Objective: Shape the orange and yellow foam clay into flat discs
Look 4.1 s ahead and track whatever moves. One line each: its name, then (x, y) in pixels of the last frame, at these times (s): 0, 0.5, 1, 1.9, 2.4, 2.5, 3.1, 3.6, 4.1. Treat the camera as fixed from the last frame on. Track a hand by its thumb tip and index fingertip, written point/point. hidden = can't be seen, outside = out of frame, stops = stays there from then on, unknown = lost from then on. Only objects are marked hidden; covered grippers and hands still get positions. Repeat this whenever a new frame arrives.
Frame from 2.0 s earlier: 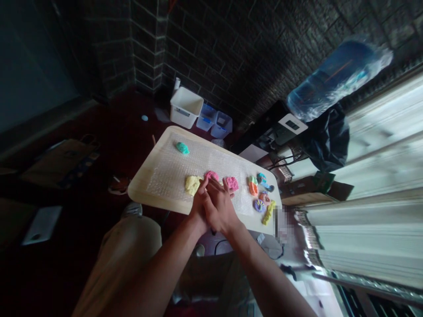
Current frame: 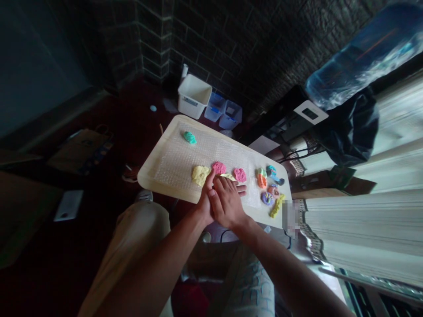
orange foam clay: hidden hidden hidden (230, 202) (243, 173) (242, 175) (238, 171) stops
left hand: (217, 168)/(238, 173) (217, 174)/(235, 177) (219, 184)/(230, 184) (221, 175)/(233, 191) (247, 170)/(242, 170) (245, 173)/(241, 172) (242, 168)/(237, 168) stops
right hand: (210, 189)/(206, 187) (203, 189)/(204, 195) (198, 192)/(202, 201) (233, 204)/(237, 202) (250, 171)/(243, 173) (248, 172)/(243, 176) (244, 165)/(238, 174) (248, 165)/(240, 176) (245, 167)/(239, 172)

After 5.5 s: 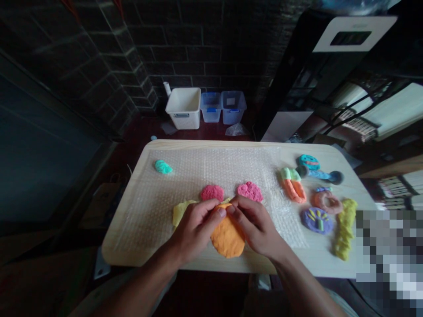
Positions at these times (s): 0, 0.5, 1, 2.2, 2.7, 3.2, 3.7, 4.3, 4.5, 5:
orange foam clay: (228, 232) (228, 235) (227, 235) (222, 225) (223, 231) (219, 223) (218, 218) (222, 231) (222, 228) (224, 233)
left hand: (226, 209)/(222, 223) (227, 210)/(223, 223) (227, 210)/(224, 220) (221, 206)/(218, 214) (224, 208)/(222, 218) (216, 201)/(214, 213) (210, 197)/(208, 214) (220, 205)/(219, 219) (218, 205)/(217, 218) (222, 208)/(219, 227)
right hand: (229, 208)/(231, 220) (231, 207)/(236, 223) (229, 208)/(233, 224) (231, 204)/(236, 221) (227, 209)/(229, 224) (227, 205)/(233, 223) (228, 208)/(233, 228) (226, 208)/(224, 225) (219, 216)/(220, 223) (224, 210)/(220, 225)

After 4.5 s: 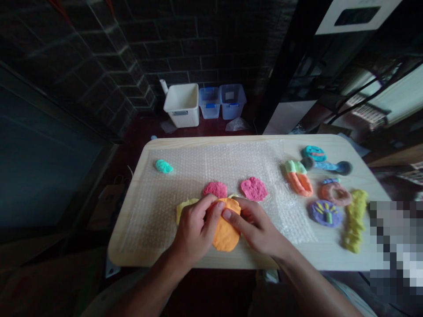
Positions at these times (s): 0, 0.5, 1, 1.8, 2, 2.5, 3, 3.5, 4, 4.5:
orange foam clay: (226, 226) (228, 231) (225, 227) (227, 228) (227, 228) (225, 226) (225, 216) (231, 225) (227, 223) (226, 223)
left hand: (221, 203)/(220, 216) (226, 206)/(224, 226) (214, 198)/(217, 218) (221, 201)/(219, 221) (222, 203)/(220, 223) (220, 201)/(218, 219) (227, 206)/(223, 215) (229, 209)/(230, 217) (226, 204)/(223, 217) (220, 201)/(225, 214)
right hand: (222, 214)/(224, 221) (227, 208)/(225, 223) (230, 203)/(225, 227) (229, 202)/(225, 223) (234, 201)/(227, 221) (227, 202)/(228, 220) (229, 204)/(223, 213) (229, 206)/(225, 216) (225, 210)/(225, 219) (232, 203)/(221, 218)

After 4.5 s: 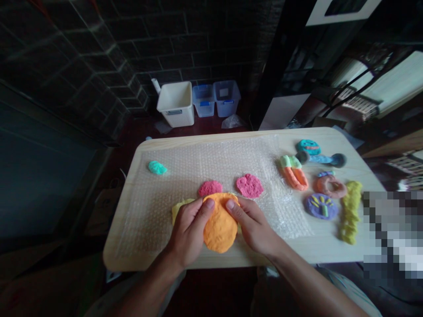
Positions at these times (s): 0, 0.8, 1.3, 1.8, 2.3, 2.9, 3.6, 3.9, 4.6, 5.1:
orange foam clay: (220, 223) (222, 233) (224, 232) (223, 236) (223, 231) (222, 224) (226, 217) (224, 223) (222, 214) (221, 215)
left hand: (214, 200)/(220, 213) (218, 204)/(218, 214) (219, 203)/(216, 219) (220, 206)/(218, 220) (222, 210)/(221, 215) (219, 200)/(219, 198) (225, 205)/(222, 200) (225, 206)/(222, 206) (219, 197)/(219, 197) (213, 195)/(215, 196)
right hand: (225, 202)/(216, 218) (220, 203)/(223, 220) (223, 201)/(224, 214) (223, 207)/(225, 216) (223, 208)/(226, 216) (225, 203)/(224, 204) (220, 211)/(226, 207) (221, 212)/(226, 208) (229, 198)/(224, 199) (230, 197)/(227, 198)

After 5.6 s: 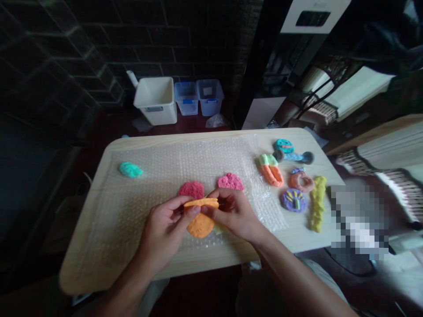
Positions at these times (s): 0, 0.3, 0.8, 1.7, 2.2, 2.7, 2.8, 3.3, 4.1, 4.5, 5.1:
left hand: (204, 210)/(202, 203) (208, 212)/(204, 208) (208, 212)/(203, 211) (201, 207)/(203, 203) (196, 199)/(199, 203) (205, 209)/(204, 200) (205, 209)/(204, 201) (208, 213)/(206, 206) (203, 208)/(203, 204) (196, 203)/(202, 199) (205, 206)/(205, 199)
right hand: (198, 216)/(205, 209) (198, 216)/(206, 211) (198, 218)/(205, 212) (206, 206)/(208, 208) (211, 198)/(208, 204) (208, 200)/(207, 197) (203, 209)/(203, 201) (200, 216)/(205, 213) (204, 209)/(209, 209) (209, 200)/(204, 203) (202, 215)/(203, 209)

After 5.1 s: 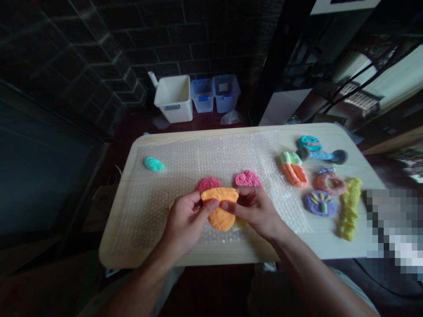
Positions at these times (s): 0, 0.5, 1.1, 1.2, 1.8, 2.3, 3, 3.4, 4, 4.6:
left hand: (224, 202)/(223, 196) (228, 206)/(227, 193) (229, 211)/(227, 197) (228, 210)/(226, 196) (224, 205)/(222, 197) (220, 199)/(221, 191) (214, 196)/(214, 191) (212, 193)/(212, 196) (214, 192)/(214, 190) (227, 211)/(224, 199)
right hand: (221, 210)/(222, 205) (223, 211)/(222, 204) (220, 212)/(217, 208) (218, 212)/(216, 207) (223, 208)/(225, 207) (227, 203)/(229, 202) (228, 196)/(226, 201) (229, 195)/(226, 197) (223, 208)/(220, 204) (219, 216)/(220, 209)

